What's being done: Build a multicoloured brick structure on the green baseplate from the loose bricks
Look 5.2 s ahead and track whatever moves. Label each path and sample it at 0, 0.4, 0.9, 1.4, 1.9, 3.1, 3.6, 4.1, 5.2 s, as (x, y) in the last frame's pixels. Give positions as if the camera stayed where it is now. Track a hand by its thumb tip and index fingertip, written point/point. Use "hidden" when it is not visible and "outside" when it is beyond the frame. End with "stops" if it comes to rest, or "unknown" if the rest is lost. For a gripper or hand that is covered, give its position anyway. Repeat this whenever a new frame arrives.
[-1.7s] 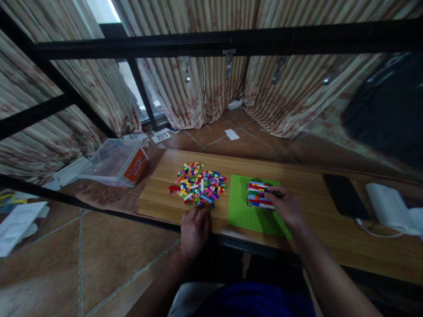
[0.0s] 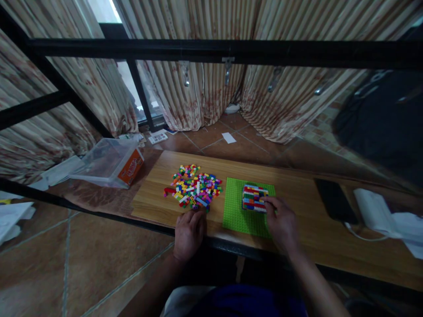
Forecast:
right hand: (267, 203)/(260, 200) (263, 200)/(258, 197) (260, 201)/(255, 199) (260, 199)/(254, 198) (261, 200)/(257, 200) (259, 196)/(261, 197) (257, 196)/(263, 196) (269, 198)/(267, 200) (219, 199)/(215, 199)

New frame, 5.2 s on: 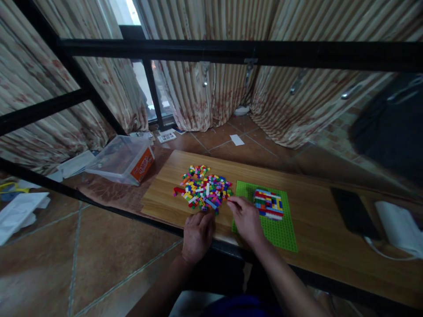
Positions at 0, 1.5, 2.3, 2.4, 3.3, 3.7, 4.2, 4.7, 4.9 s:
small red brick: (227, 199) (266, 203) (267, 204) (267, 204) (267, 204) (267, 204) hidden hidden hidden
right hand: (230, 202)/(225, 201) (269, 205)/(265, 207) (281, 222)/(265, 205) (281, 223)/(266, 205) (281, 225)/(267, 204) (280, 227)/(267, 205) (238, 199)/(233, 193) (225, 197)/(219, 198) (225, 197)/(220, 199)

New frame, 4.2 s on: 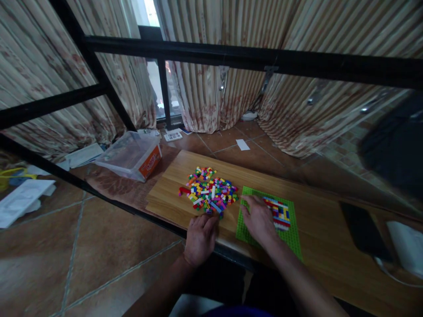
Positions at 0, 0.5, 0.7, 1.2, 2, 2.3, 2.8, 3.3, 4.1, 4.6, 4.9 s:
small red brick: hidden (228, 200) (228, 200) (234, 204) (272, 204) (270, 204) (268, 204) (268, 204) (268, 204) hidden hidden
right hand: (244, 205)/(239, 198) (230, 202)/(224, 202) (230, 201)/(225, 203) (238, 207)/(232, 207) (277, 206)/(270, 208) (274, 207)/(268, 211) (274, 206)/(270, 207) (277, 201)/(281, 196) (274, 201)/(274, 196) (239, 200)/(234, 197) (241, 202)/(234, 196)

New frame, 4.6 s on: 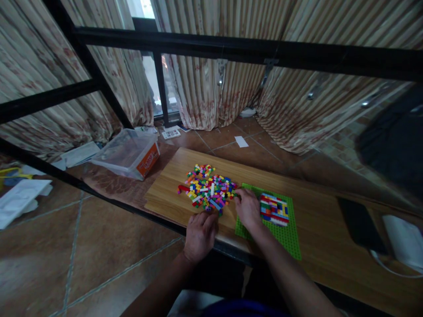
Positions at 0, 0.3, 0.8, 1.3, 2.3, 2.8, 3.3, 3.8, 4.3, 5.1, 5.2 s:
small pink brick: (234, 193) (235, 192) (272, 209) (267, 198) (269, 201) hidden hidden hidden hidden hidden hidden
small lime green brick: hidden hidden hidden hidden hidden (233, 190) (238, 192) (260, 218) (268, 196) stops
right hand: (238, 197)/(232, 193) (240, 198)/(233, 193) (275, 214)/(270, 210) (270, 200)/(267, 200) (271, 201)/(269, 202) (238, 196)/(231, 191) (241, 197)/(234, 192) (265, 221)/(261, 216) (272, 199)/(266, 200) (271, 200)/(268, 199) (273, 197)/(268, 197)

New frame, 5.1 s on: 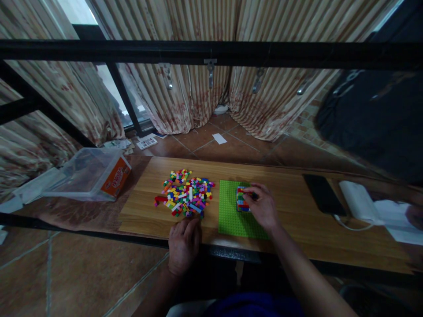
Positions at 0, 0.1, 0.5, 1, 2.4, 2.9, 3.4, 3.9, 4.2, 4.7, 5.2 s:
small orange brick: hidden hidden hidden hidden (206, 206) (230, 211) (250, 195) (246, 197) (246, 198) (246, 196) hidden
right hand: (246, 193)/(243, 192) (246, 190)/(244, 190) (241, 189)/(240, 188) (240, 190)/(240, 188) (208, 206)/(206, 206) (232, 213)/(228, 212) (252, 196)/(248, 195) (248, 196)/(246, 199) (249, 195)/(247, 199) (249, 203)/(244, 199) (250, 209)/(247, 198)

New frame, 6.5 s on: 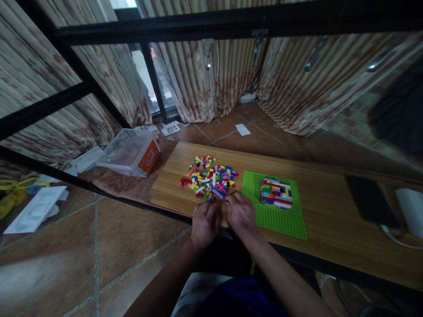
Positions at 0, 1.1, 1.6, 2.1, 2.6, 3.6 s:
small purple brick: (225, 200) (255, 195) (274, 188) (271, 187) (273, 186) hidden
right hand: (228, 202)/(225, 203) (255, 196)/(253, 195) (279, 192)/(277, 190) (272, 189)/(271, 188) (277, 186)/(276, 185) (275, 187)/(273, 186)

